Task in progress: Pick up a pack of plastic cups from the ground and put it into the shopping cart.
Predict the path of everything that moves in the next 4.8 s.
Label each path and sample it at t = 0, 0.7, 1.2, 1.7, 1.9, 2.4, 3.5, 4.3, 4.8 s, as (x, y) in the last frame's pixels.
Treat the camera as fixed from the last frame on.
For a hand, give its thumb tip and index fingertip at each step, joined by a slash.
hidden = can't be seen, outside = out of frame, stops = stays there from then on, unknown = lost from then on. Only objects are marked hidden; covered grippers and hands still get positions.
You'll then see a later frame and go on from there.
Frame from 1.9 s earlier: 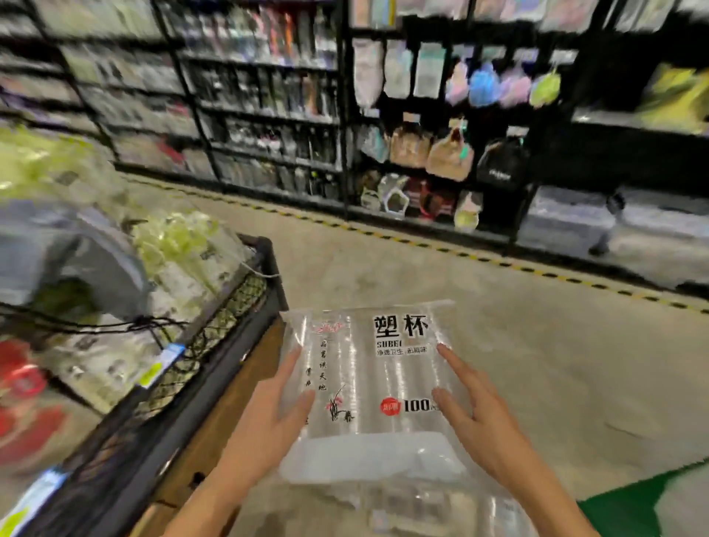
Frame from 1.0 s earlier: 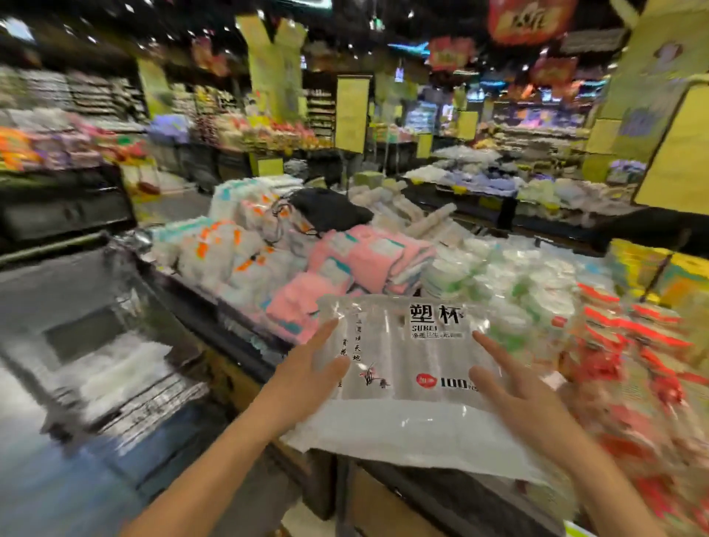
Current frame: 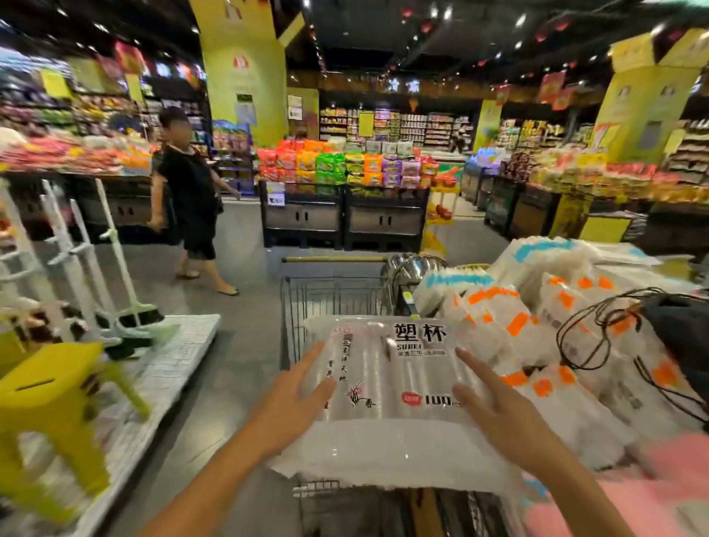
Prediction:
clear pack of plastic cups: (393, 399) (325, 313) (340, 373) (343, 428) (341, 420) (333, 343) hidden hidden hidden
left hand: (340, 377)/(329, 338) (295, 322)/(289, 302) (319, 389)/(311, 370) (319, 439)/(315, 412) (321, 430)/(316, 410) (295, 302)/(291, 300) outside unknown
right hand: (455, 385)/(455, 347) (364, 321)/(367, 301) (370, 389)/(371, 370) (372, 438)/(372, 422) (369, 425)/(371, 412) (326, 302)/(322, 298) outside unknown

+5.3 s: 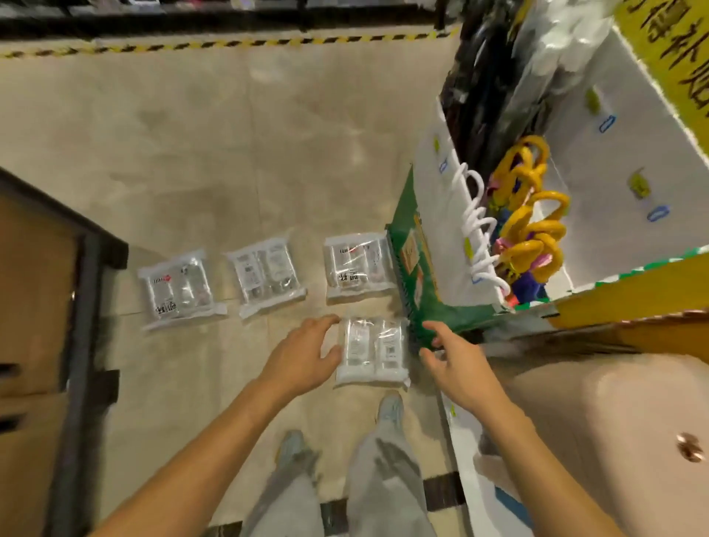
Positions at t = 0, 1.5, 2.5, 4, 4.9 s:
clear pack of plastic cups: (372, 351) (261, 178) hidden hidden hidden
left hand: (340, 345)/(339, 314) (204, 203)/(185, 162) unknown
right hand: (422, 349)/(425, 322) (320, 176)/(318, 130) unknown

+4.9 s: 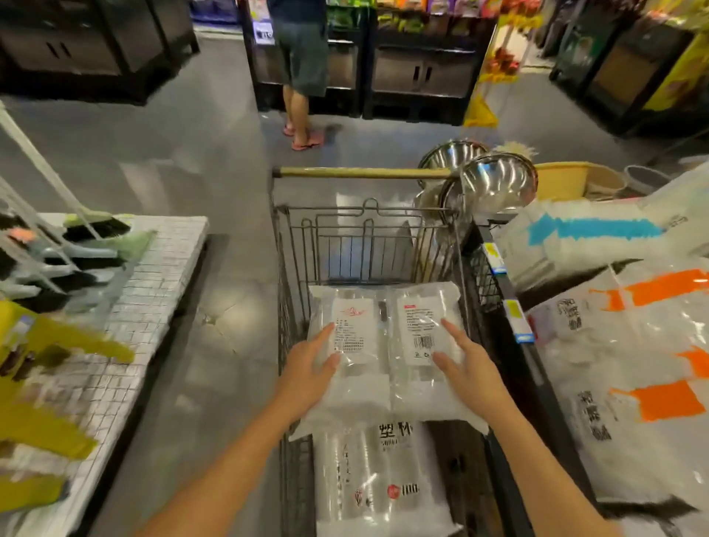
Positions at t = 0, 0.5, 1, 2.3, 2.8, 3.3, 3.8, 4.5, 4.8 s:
clear pack of plastic cups: (385, 354) (372, 350) (374, 346) hidden hidden hidden hidden hidden hidden
left hand: (339, 352)/(332, 321) (344, 347)/(340, 325) (347, 329)/(337, 315) unknown
right hand: (434, 352)/(442, 318) (392, 322)/(406, 318) (400, 326)/(402, 308) unknown

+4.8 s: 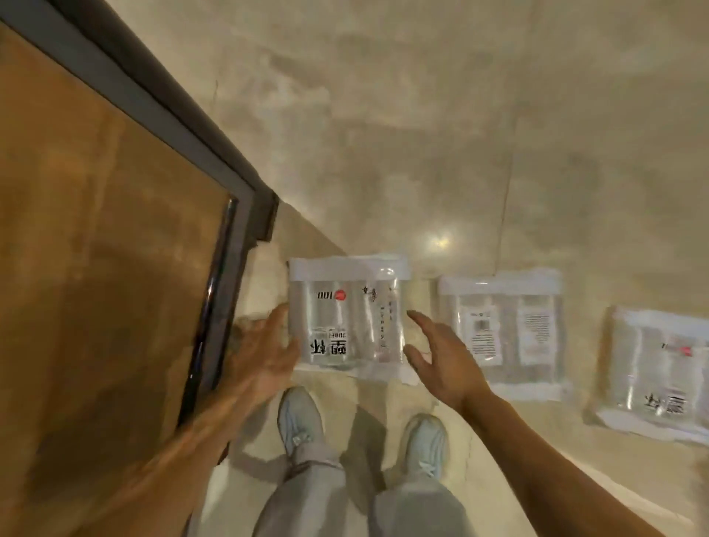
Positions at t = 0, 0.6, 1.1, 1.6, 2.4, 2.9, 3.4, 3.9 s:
clear pack of plastic cups: (350, 318) (365, 308) hidden hidden hidden hidden hidden hidden
left hand: (301, 341)/(291, 303) (320, 316)/(299, 271) unknown
right hand: (409, 348)/(412, 311) (416, 319)/(430, 274) unknown

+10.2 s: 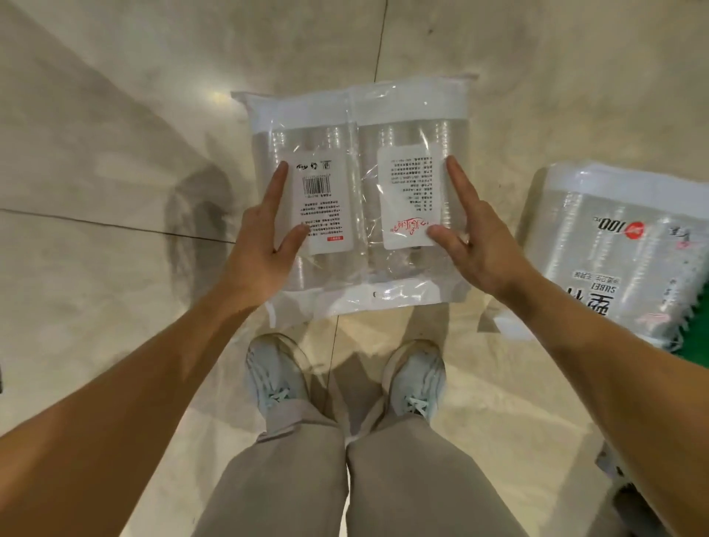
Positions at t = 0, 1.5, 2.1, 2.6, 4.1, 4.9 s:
clear pack of plastic cups: (360, 199) hidden hidden hidden outside hidden

